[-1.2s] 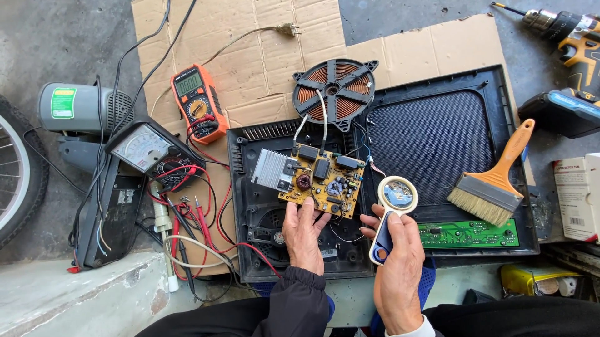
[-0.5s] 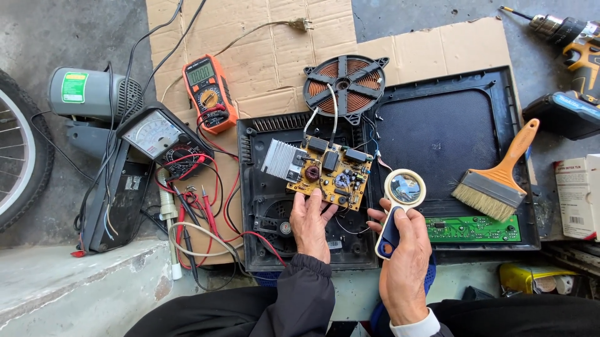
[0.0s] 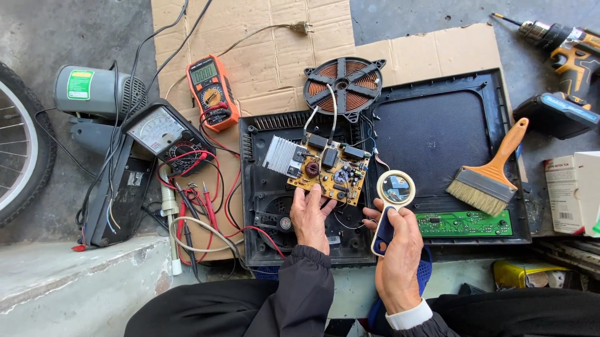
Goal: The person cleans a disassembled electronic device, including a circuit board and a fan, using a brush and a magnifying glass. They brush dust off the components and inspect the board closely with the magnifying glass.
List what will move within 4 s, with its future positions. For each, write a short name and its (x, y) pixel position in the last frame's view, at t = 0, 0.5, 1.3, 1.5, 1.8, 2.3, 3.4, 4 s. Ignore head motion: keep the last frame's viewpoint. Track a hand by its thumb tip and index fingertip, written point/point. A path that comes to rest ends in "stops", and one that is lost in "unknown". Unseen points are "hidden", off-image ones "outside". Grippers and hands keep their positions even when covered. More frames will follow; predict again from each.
cream and blue magnifying glass: (391, 206) (385, 211) (378, 211) (377, 211) (376, 212) stops
right hand: (393, 212)/(383, 202) (385, 218)/(376, 209) (379, 219)/(370, 206) (380, 217)/(372, 205) (378, 217)/(370, 204) (376, 217)/(368, 205) stops

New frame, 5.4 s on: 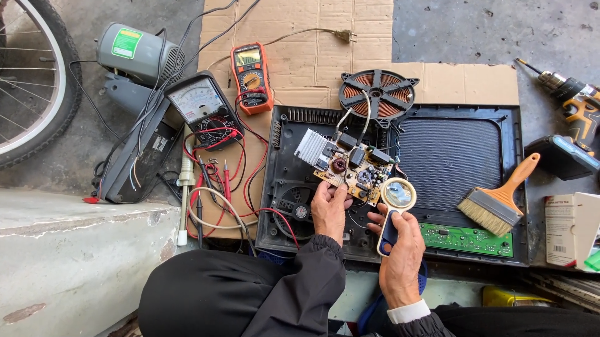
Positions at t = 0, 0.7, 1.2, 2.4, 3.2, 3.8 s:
cream and blue magnifying glass: (395, 211) (364, 216) stops
right hand: (397, 215)/(390, 205) (366, 221)/(358, 216) (368, 221)/(361, 219) (366, 222)/(363, 223) (365, 223)/(358, 216) (369, 222)/(364, 222)

